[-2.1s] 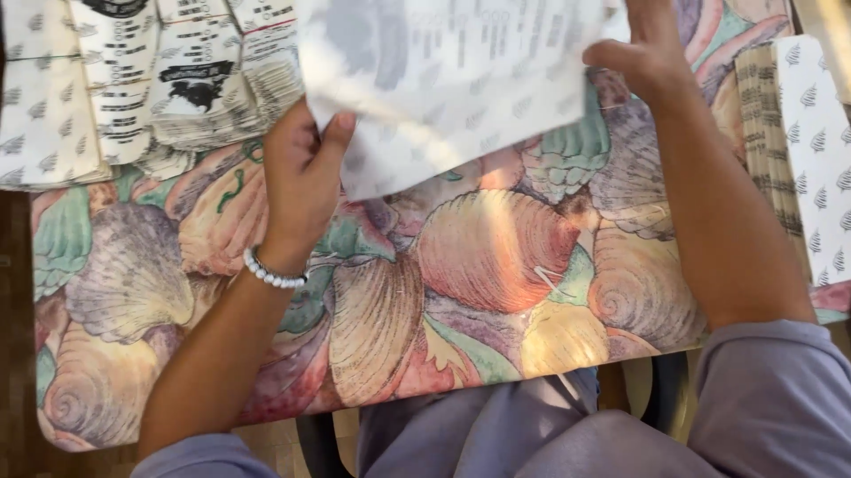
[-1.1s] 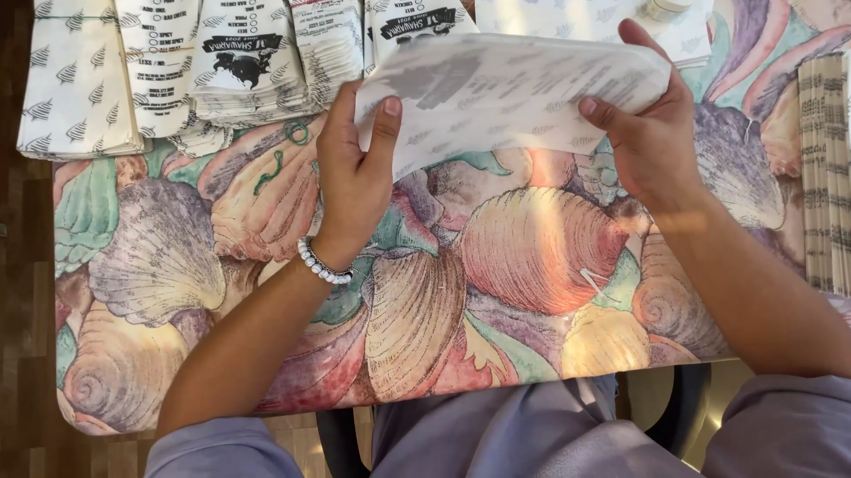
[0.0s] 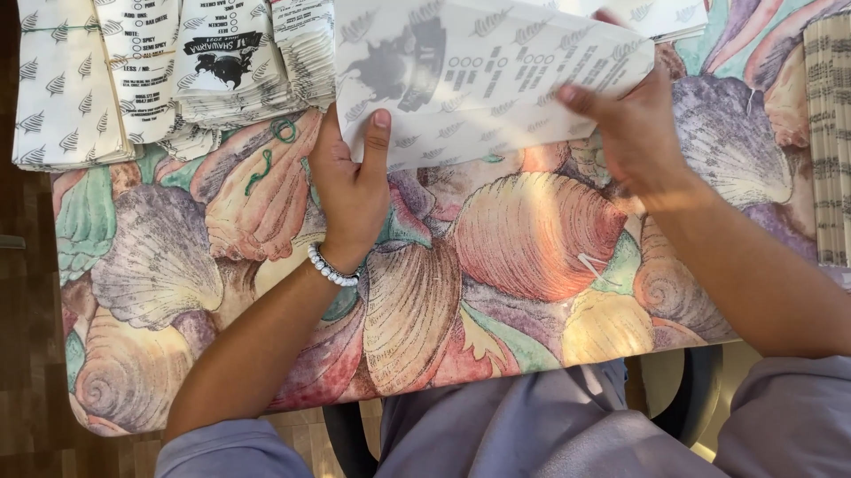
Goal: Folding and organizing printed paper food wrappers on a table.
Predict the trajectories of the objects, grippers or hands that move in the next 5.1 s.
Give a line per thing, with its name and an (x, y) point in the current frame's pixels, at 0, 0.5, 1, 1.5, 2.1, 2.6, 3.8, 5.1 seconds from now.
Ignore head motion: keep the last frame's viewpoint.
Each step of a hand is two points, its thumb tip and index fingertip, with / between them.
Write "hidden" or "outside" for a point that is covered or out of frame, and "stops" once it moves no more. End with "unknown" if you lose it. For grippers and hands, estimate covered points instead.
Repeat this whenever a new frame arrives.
printed paper wrapper sheet: (485, 80) (470, 89) (482, 103) (526, 240) (528, 236) (526, 241) (531, 251) (535, 242)
left hand: (381, 114)/(367, 83) (379, 124)/(369, 98) (391, 135)/(384, 107) (430, 152)/(433, 139) (442, 159)/(445, 163) (434, 170)/(445, 168) (456, 192)/(479, 162) (452, 207)/(494, 165)
right hand: (557, 99)/(589, 24) outside/(574, 23) (532, 8)/(531, 26) (520, 150)/(528, 152) (529, 160)/(532, 163) (533, 170)/(501, 165) (531, 163)/(526, 172) (638, 180)/(546, 153)

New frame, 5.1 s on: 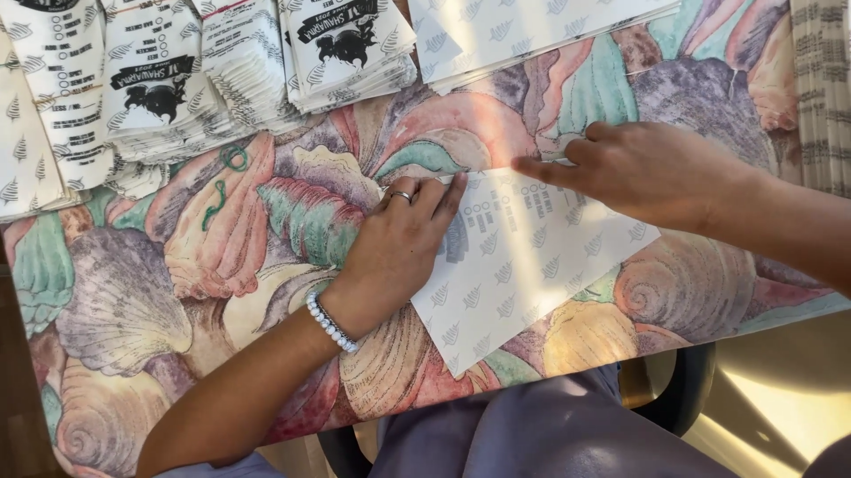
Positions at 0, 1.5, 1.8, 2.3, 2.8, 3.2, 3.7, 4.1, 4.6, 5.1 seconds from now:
printed paper wrapper sheet: (512, 252) (520, 250) (513, 252) (510, 247) (503, 252) (492, 265) (497, 260) (498, 250) (495, 254) (509, 250)
left hand: (422, 222)/(461, 174) (476, 215)/(489, 171) (473, 217)/(489, 165) (477, 212)/(477, 175) (435, 226)/(436, 181) (446, 226)/(445, 180) (448, 228)/(459, 175) (443, 222)/(454, 173) (445, 223)/(456, 178) (542, 190)/(541, 140)
right hand: (618, 176)/(518, 155) (612, 171)/(624, 175) (609, 144)/(599, 149) (599, 162)/(611, 166) (605, 168)/(603, 173) (480, 183)/(482, 183) (500, 190)/(498, 195) (599, 176)/(602, 181) (547, 188)/(543, 190) (637, 184)/(620, 145)

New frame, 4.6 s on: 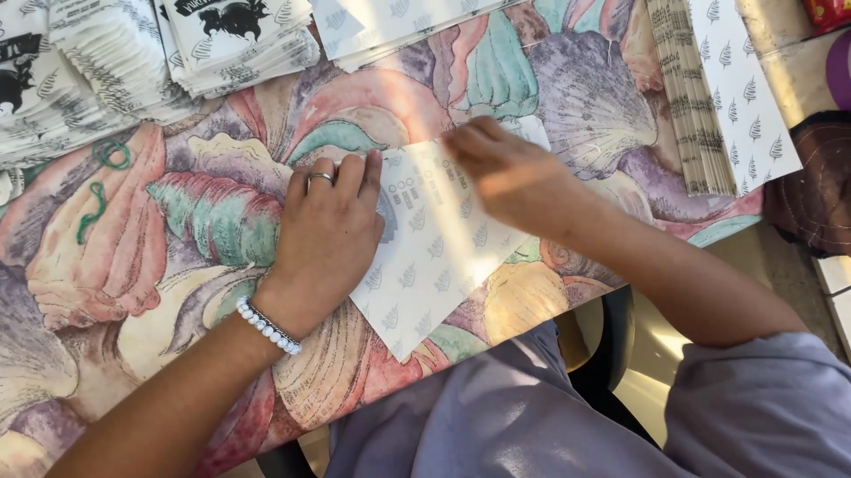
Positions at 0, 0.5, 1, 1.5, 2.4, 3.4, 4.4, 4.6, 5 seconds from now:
printed paper wrapper sheet: (425, 232) (440, 230) (530, 179) (483, 67) (428, 175) (453, 172) (439, 183) stops
left hand: (370, 206)/(375, 159) (463, 168)/(455, 119) (482, 146)/(475, 140) (388, 130)/(396, 94) (310, 169)/(313, 155) (350, 259)/(356, 253) (347, 265)/(348, 267) (346, 270)/(357, 255) (336, 268)/(351, 264)
right hand: (466, 159)/(463, 163) (546, 150)/(526, 115) (626, 129)/outside (519, 140)/(599, 16) (426, 95)/(349, 90) (395, 281)/(391, 267) (440, 215)/(431, 229) (437, 224)/(428, 231) (466, 216)/(450, 217)

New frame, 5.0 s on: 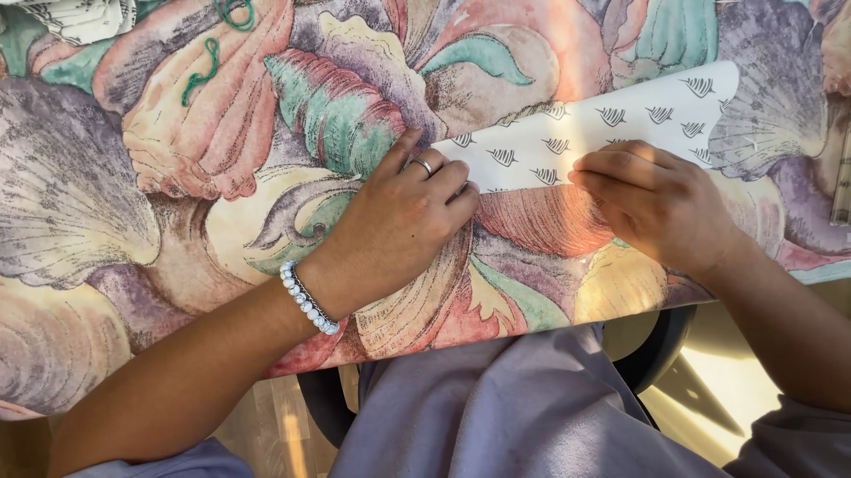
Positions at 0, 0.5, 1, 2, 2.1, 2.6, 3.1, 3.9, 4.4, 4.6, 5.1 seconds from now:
printed paper wrapper sheet: (585, 139) (582, 136) (584, 137) (588, 136) (590, 135) (588, 134) (589, 134) (586, 132) (573, 134) (580, 135) (603, 125)
left hand: (445, 202)/(461, 201) (448, 201)/(470, 196) (438, 194)/(465, 191) (456, 200)/(483, 191) (448, 202)/(483, 189) (459, 205)/(491, 185) (463, 201)/(511, 183) (453, 202)/(508, 181) (459, 203)/(506, 184) (451, 192)/(542, 174) (471, 193)/(535, 180)
right hand: (596, 182)/(577, 177) (635, 172)/(610, 176) (649, 169)/(626, 174) (628, 176)/(602, 172) (627, 178)/(605, 175) (649, 173)/(628, 170) (599, 182)/(573, 185) (582, 148)/(539, 135) (660, 104)/(629, 83) (736, 66)/(702, 43) (684, 167)/(663, 164)

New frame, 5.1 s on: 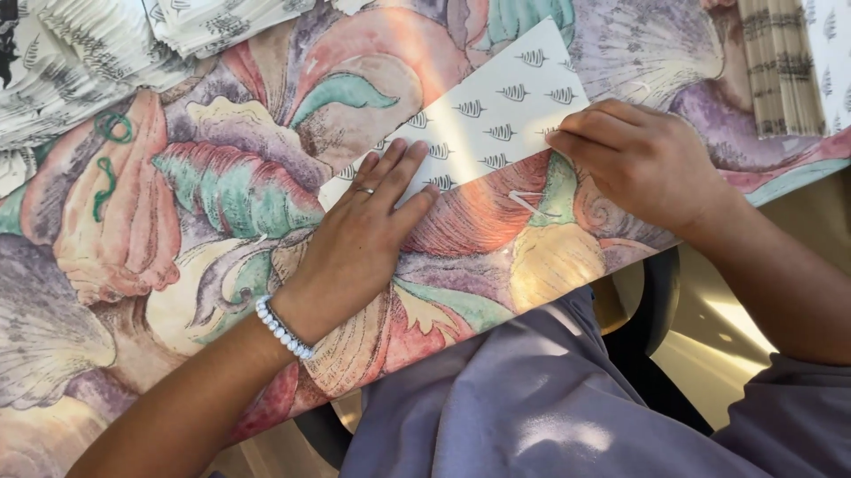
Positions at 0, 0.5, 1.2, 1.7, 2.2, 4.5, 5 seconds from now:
printed paper wrapper sheet: (479, 122) (477, 120) (457, 137) (476, 128) (457, 149) outside hidden
rubber-banded bundle of folded wrappers: (219, 16) (219, 16) (219, 16) (219, 16) (219, 16) (219, 16) outside
left hand: (377, 221)/(431, 193) (378, 208)/(417, 176) (391, 213)/(418, 175) (345, 222)/(363, 187) (380, 164)/(352, 147) (275, 157)/(282, 153) (285, 156)/(291, 157)
right hand: (576, 135)/(555, 139) (581, 138)/(558, 140) (463, 116)/(458, 96) (541, 37)/(559, 38) (448, 99)/(438, 59) outside outside

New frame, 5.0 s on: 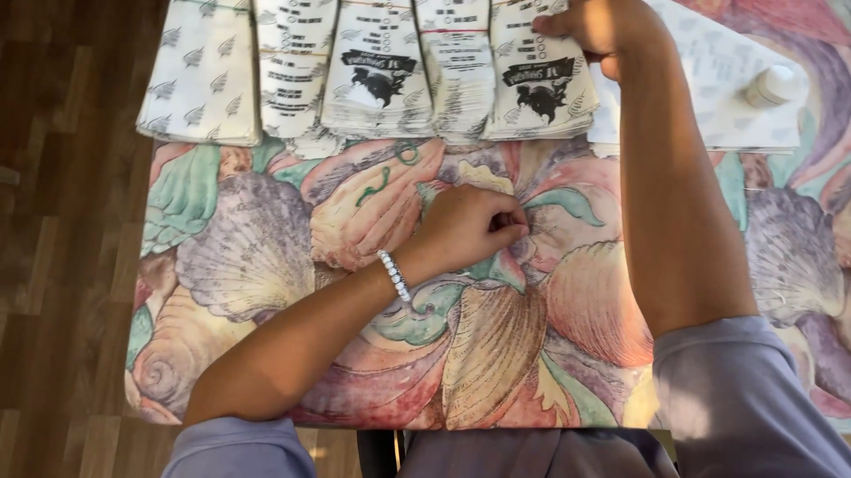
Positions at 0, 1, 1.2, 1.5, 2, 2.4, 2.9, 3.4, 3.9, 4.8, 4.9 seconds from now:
rubber-banded bundle of folded wrappers: (539, 40) (622, 120) (589, 105) (483, 196) (390, 232) (91, 101) outside (197, 1) (200, 0) (185, 3) (185, 3)
red-banded bundle of folded wrappers: (456, 40) (456, 40) (456, 40) (456, 40) (456, 40) (456, 40) (456, 40) (456, 40) (453, 27) outside (333, 2)
left hand: (523, 229)/(522, 230) (588, 173)/(547, 83) (576, 161)/(543, 99) (485, 170)/(450, 108) (413, 263)/(348, 181) (101, 77)/(112, 67) (182, 17)/outside (199, 25)/(171, 10) (201, 15)/outside outside outside
right hand: (536, 27)/(558, 10) (580, 163)/(589, 102) (576, 163)/(581, 112) (523, 225)/(506, 151) (428, 232)/(425, 181) (499, 80)/(532, 11) (505, 79)/(526, 31) (516, 71)/(529, 28) (447, 16)/(470, 33) outside outside

